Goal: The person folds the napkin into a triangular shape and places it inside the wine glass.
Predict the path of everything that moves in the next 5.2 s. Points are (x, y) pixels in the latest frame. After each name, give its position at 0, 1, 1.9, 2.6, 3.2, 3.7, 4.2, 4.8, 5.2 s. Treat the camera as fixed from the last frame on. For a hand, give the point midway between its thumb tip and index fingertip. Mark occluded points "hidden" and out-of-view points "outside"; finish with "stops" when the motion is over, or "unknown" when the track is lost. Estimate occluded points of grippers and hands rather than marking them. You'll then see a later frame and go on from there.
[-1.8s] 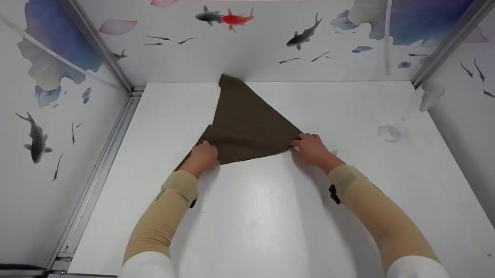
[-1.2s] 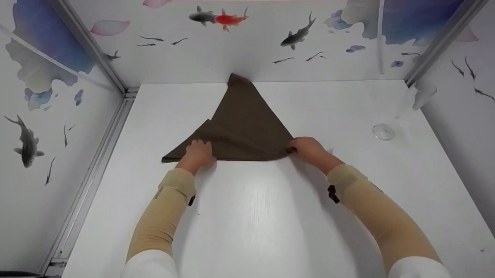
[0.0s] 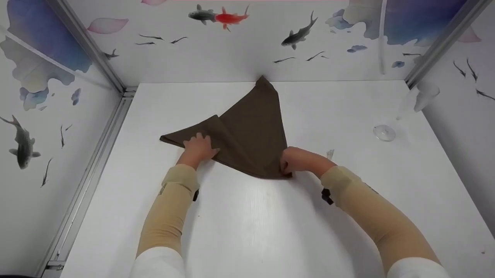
brown cloth napkin: (246, 137) (247, 138) (248, 137) (254, 132) (259, 125) (262, 124) (262, 127) stops
left hand: (217, 144) (218, 141) (221, 135) (223, 127) (222, 123) (221, 124) (221, 124) (233, 130) (258, 138)
right hand: (287, 174) (273, 144) (276, 129) (283, 127) (296, 123) (302, 124) (304, 130) unknown

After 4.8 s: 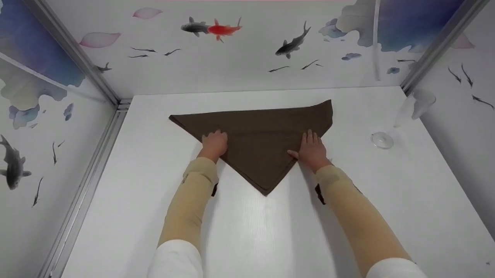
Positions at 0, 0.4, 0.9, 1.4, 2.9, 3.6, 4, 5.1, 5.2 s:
left hand: (229, 141) (254, 149) (266, 155) (266, 154) unknown

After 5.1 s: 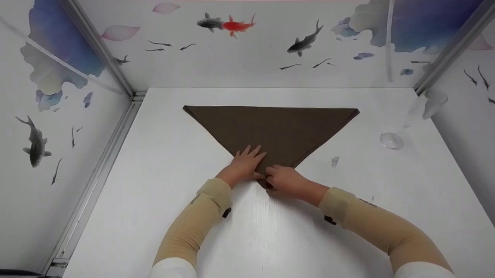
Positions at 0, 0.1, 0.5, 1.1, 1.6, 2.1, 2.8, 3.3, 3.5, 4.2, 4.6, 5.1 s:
brown cloth napkin: (269, 137) (269, 137) (269, 137) (270, 136) (269, 135) (269, 136) (269, 138) (269, 139) (269, 141) (269, 149) stops
right hand: (273, 187) (272, 185) (271, 182) (272, 181) (271, 180) (270, 183) (271, 188) (273, 187) (271, 190) (273, 201) (270, 206) (272, 206)

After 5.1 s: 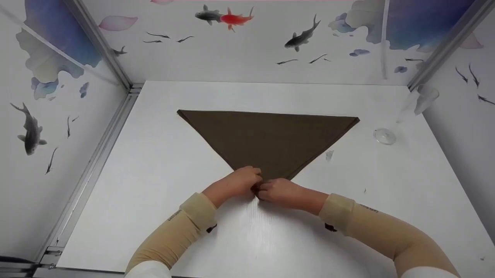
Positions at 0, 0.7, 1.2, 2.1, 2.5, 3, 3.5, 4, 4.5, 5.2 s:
left hand: (260, 190) (264, 186) (264, 183) (266, 183) (265, 181) (264, 178) (264, 179) (265, 183) (266, 185) (262, 178)
right hand: (267, 197) (270, 190) (269, 183) (268, 184) (269, 181) (272, 180) (272, 180) (272, 186) (273, 185) (275, 180)

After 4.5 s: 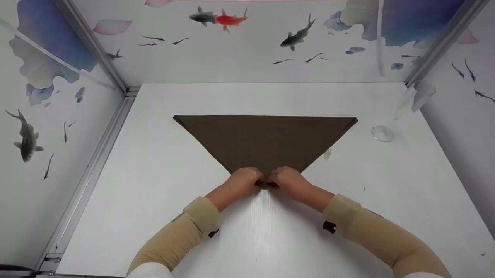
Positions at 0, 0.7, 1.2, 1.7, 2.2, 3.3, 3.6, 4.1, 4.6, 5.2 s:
left hand: (265, 185) (261, 178) (258, 177) (259, 187) (262, 187) (259, 174) (258, 175) (258, 181) (258, 181) (257, 173)
right hand: (272, 186) (274, 180) (276, 179) (280, 186) (281, 185) (283, 176) (284, 178) (284, 183) (284, 180) (287, 174)

